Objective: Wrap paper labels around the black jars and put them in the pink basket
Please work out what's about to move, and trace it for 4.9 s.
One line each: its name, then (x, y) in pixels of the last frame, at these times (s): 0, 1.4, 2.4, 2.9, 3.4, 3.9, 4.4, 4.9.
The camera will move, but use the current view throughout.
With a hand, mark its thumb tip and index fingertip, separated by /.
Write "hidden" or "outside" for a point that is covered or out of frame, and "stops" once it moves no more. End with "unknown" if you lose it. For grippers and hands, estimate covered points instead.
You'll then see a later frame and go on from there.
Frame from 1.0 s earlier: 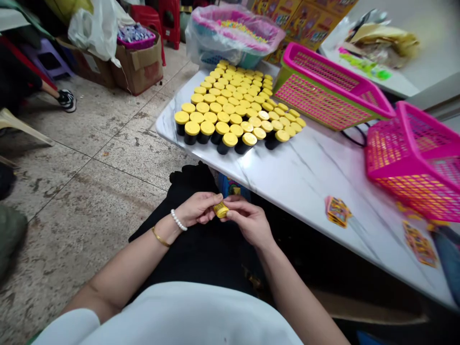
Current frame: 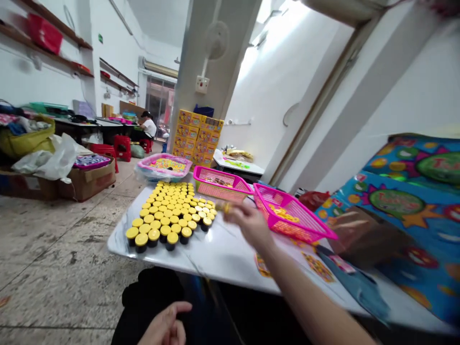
yellow printed paper label: hidden hidden hidden (265, 247) (230, 246) (240, 232) (234, 241) (209, 287)
yellow printed paper label: hidden hidden hidden hidden hidden (234, 238) (223, 251) (223, 251)
left hand: (173, 303)/(191, 308) (190, 299)/(190, 310) (190, 308)/(190, 312) (187, 307)/(187, 313) (185, 309)/(185, 314) (192, 293)/(187, 300) (222, 260)/(214, 244) (209, 283)/(204, 290)
right hand: (225, 211)/(223, 206) (257, 270)/(271, 249) (267, 257)/(271, 263) (271, 245)/(277, 248) (233, 245)/(232, 238) (244, 232)/(243, 230) (237, 238)/(239, 237) (211, 279)/(207, 272)

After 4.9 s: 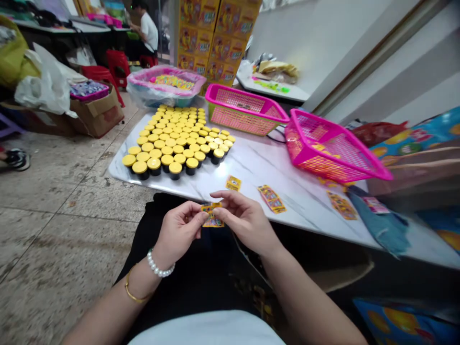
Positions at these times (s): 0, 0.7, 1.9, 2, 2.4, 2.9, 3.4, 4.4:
black jar with yellow lid: (175, 171) (175, 171) (175, 171) (172, 171) (176, 169) (175, 179) (167, 214) (166, 225)
yellow printed paper label: (212, 216) (169, 229) (158, 234) (154, 233) (148, 224) (150, 221) (153, 224) (150, 230)
left hand: (212, 212)/(207, 217) (159, 233)/(165, 232) (154, 233)/(161, 237) (150, 230)/(155, 237) (143, 223)/(143, 230) (145, 222)/(146, 223) (147, 221)/(148, 224) (145, 224)/(150, 228)
right hand: (214, 210)/(212, 203) (170, 225)/(173, 239) (163, 183)/(172, 179) (163, 173)/(174, 174) (170, 174)/(172, 173) (168, 184)/(171, 168) (159, 220)/(164, 210) (159, 232)/(161, 222)

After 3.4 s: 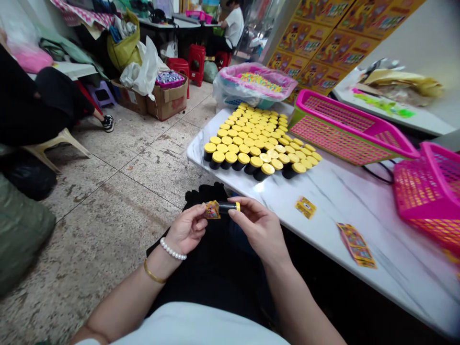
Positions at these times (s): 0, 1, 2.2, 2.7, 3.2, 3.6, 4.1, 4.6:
black jar with yellow lid: (229, 207) (223, 216) (230, 232) (229, 232) (231, 238) (230, 229) (232, 234) (237, 237)
yellow printed paper label: (211, 210) (210, 214) (228, 230) (228, 230) (228, 237) (229, 228) (231, 233) (235, 236)
left hand: (207, 205)/(206, 208) (209, 208)/(208, 213) (242, 236)/(234, 233) (237, 226)/(231, 229) (232, 224)/(229, 240) (235, 233)/(232, 226) (236, 233)/(234, 232) (240, 216)/(237, 235)
right hand: (228, 210)/(229, 202) (220, 220)/(224, 212) (236, 241)/(238, 234) (231, 236)/(233, 241) (235, 244)/(236, 239) (237, 231)/(236, 225) (235, 242)/(237, 232) (244, 235)/(242, 232)

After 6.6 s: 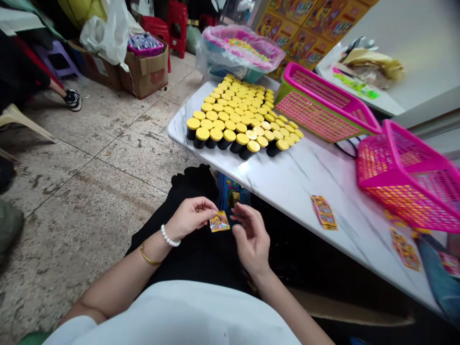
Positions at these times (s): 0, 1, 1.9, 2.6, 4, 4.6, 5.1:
black jar with yellow lid: (201, 137) (201, 137) (199, 147) (194, 187) (236, 205) (221, 205) (233, 209)
yellow printed paper label: (219, 221) (211, 201) (182, 183) (185, 187) (233, 203) (219, 204) (230, 206)
left hand: (222, 213)/(216, 214) (206, 204)/(203, 206) (176, 183)/(172, 184) (180, 185)/(178, 187) (246, 201)/(236, 206) (229, 204)/(223, 200) (243, 212)/(231, 208)
right hand: (230, 222)/(231, 206) (215, 206)/(215, 214) (194, 152)/(193, 152) (190, 190)/(198, 180) (237, 208)/(237, 206) (224, 202)/(222, 205) (236, 203)/(230, 208)

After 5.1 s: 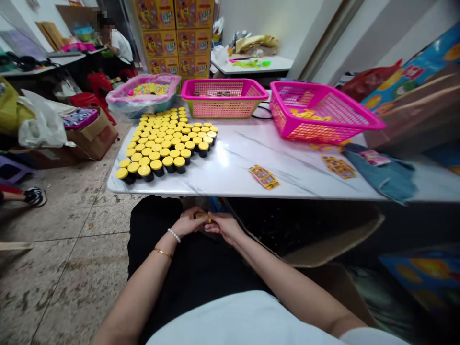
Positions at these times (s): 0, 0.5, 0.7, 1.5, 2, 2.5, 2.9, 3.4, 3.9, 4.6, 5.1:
yellow printed paper label: hidden hidden hidden hidden hidden hidden hidden hidden hidden (229, 175) (187, 231)
left hand: (212, 217)/(206, 218) (202, 204)/(207, 216) (204, 207)/(205, 217) (198, 203)/(201, 214) (207, 210)/(207, 213) (205, 210)/(207, 217) (201, 207)/(213, 216) (211, 212)/(211, 217) (213, 215)/(211, 219) (197, 214)/(200, 217) (183, 220)/(184, 232)
right hand: (206, 213)/(206, 219) (205, 217)/(207, 212) (208, 218)/(206, 211) (207, 210)/(207, 212) (210, 218)/(210, 208) (211, 214)/(213, 213) (213, 220)/(204, 216) (216, 123)/(218, 126) (256, 168)/(259, 170) (236, 181)/(235, 179) (182, 222)/(191, 227)

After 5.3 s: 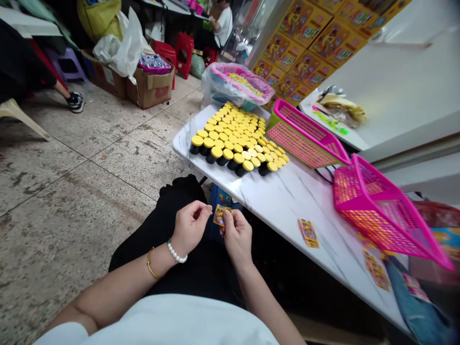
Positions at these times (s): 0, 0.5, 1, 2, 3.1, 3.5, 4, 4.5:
black jar with yellow lid: (215, 154) (215, 154) (215, 154) (215, 165) (212, 200) (230, 164) (217, 162) (214, 176)
yellow printed paper label: (221, 216) (216, 214) (212, 214) (194, 190) (197, 194) (201, 170) (204, 164) (199, 177)
left hand: (212, 207)/(211, 216) (207, 210)/(210, 216) (205, 209)/(210, 213) (186, 189)/(188, 189) (196, 190)/(196, 193) (193, 167)/(190, 169) (203, 157)/(200, 161) (195, 170)/(183, 171)
right hand: (224, 209)/(225, 223) (223, 209)/(221, 224) (219, 211)/(217, 225) (212, 168)/(213, 165) (209, 207)/(215, 195) (238, 172)/(235, 160) (233, 165)/(237, 157) (220, 184)/(225, 176)

